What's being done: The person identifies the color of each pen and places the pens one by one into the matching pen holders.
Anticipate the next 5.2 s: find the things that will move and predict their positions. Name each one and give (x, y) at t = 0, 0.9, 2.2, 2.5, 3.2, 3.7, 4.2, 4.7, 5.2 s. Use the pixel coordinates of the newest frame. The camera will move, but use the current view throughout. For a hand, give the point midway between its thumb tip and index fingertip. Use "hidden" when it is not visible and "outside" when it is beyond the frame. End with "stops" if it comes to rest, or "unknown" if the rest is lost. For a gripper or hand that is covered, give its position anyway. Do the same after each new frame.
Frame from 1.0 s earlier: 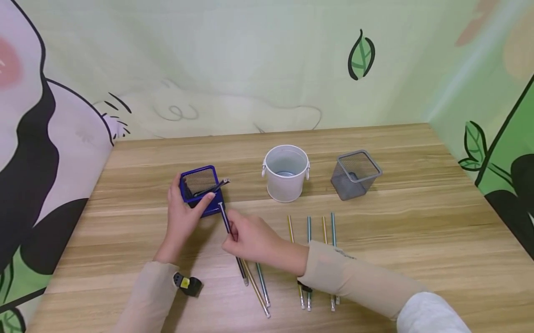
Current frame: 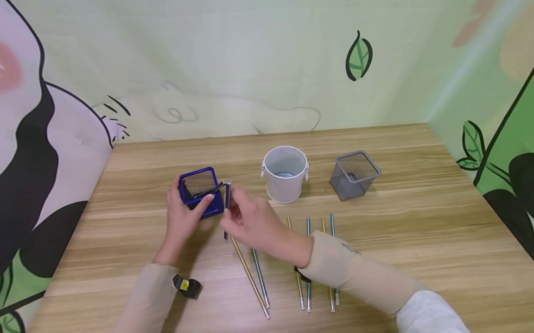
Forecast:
dark blue pencil: (227, 209) (209, 179) (196, 195) (197, 195) (196, 195) (196, 195) (200, 194) (202, 193) (204, 192)
right hand: (228, 206) (212, 180) (200, 192) (203, 193) (204, 194) (205, 196) (211, 197) (213, 197) (218, 197)

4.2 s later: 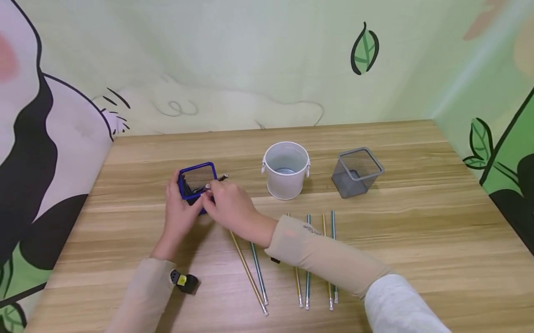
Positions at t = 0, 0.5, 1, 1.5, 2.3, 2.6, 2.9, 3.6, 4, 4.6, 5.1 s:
teal pencil: (334, 233) (334, 233) (334, 233) (334, 233) (334, 233) (334, 233) (334, 233) (334, 233) (334, 233) (334, 233) (342, 260)
left hand: (196, 181) (196, 181) (196, 181) (196, 176) (207, 161) (226, 152) (250, 149) (274, 154) (278, 158) (273, 161) (271, 159)
right hand: (211, 194) (213, 194) (217, 193) (230, 190) (273, 189) (287, 191) (300, 194) (322, 206) (328, 213) (330, 223) (331, 228)

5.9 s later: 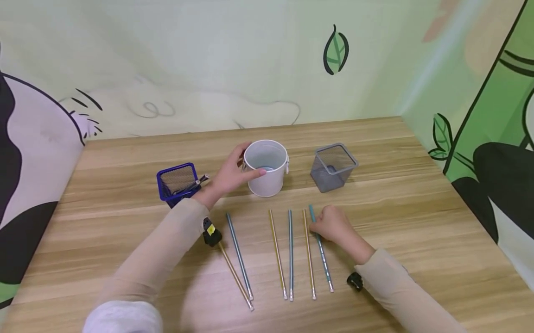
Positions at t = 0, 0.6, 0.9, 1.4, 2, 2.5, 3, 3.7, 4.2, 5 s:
teal pencil: (321, 248) (322, 245) (322, 237) (317, 235) (315, 203) (309, 168) (300, 148) (296, 149) (287, 160) (277, 165)
right hand: (310, 223) (311, 221) (312, 213) (311, 207) (313, 185) (311, 158) (305, 143) (302, 143) (297, 157) (284, 163)

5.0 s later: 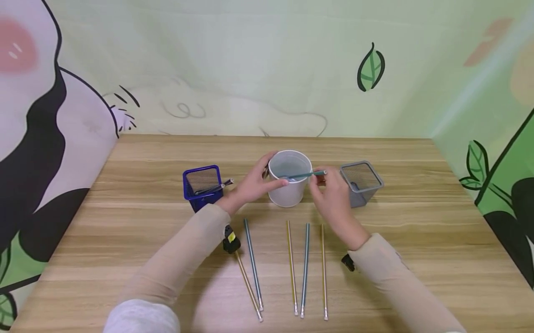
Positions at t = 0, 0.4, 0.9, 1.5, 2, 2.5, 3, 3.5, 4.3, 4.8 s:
right hand: (308, 174) (303, 175) (303, 176) (306, 179) (299, 190) (278, 211) (262, 234) (256, 247) (258, 255) (264, 256)

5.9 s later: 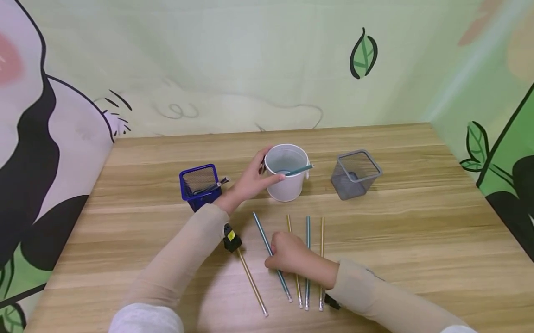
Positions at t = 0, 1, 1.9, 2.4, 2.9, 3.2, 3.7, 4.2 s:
teal pencil: (272, 256) (284, 246) (289, 231) (293, 209) (302, 188) (307, 180) (313, 168) (315, 166)
right hand: (270, 252) (278, 241) (285, 225) (288, 206) (295, 189) (299, 181) (301, 171) (304, 166)

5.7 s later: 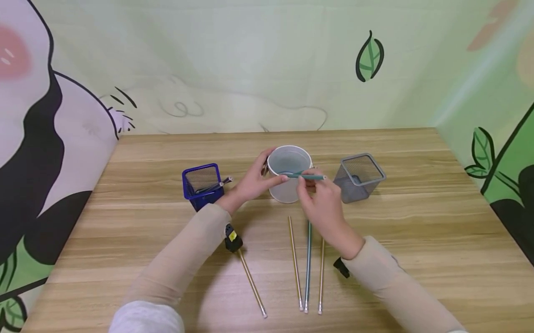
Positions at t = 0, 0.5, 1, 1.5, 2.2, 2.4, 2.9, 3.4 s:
teal pencil: (304, 176) (298, 175) (293, 173) stops
right hand: (296, 177) (291, 176) (291, 177) (292, 177) (300, 185) (300, 197) (302, 221) (305, 234)

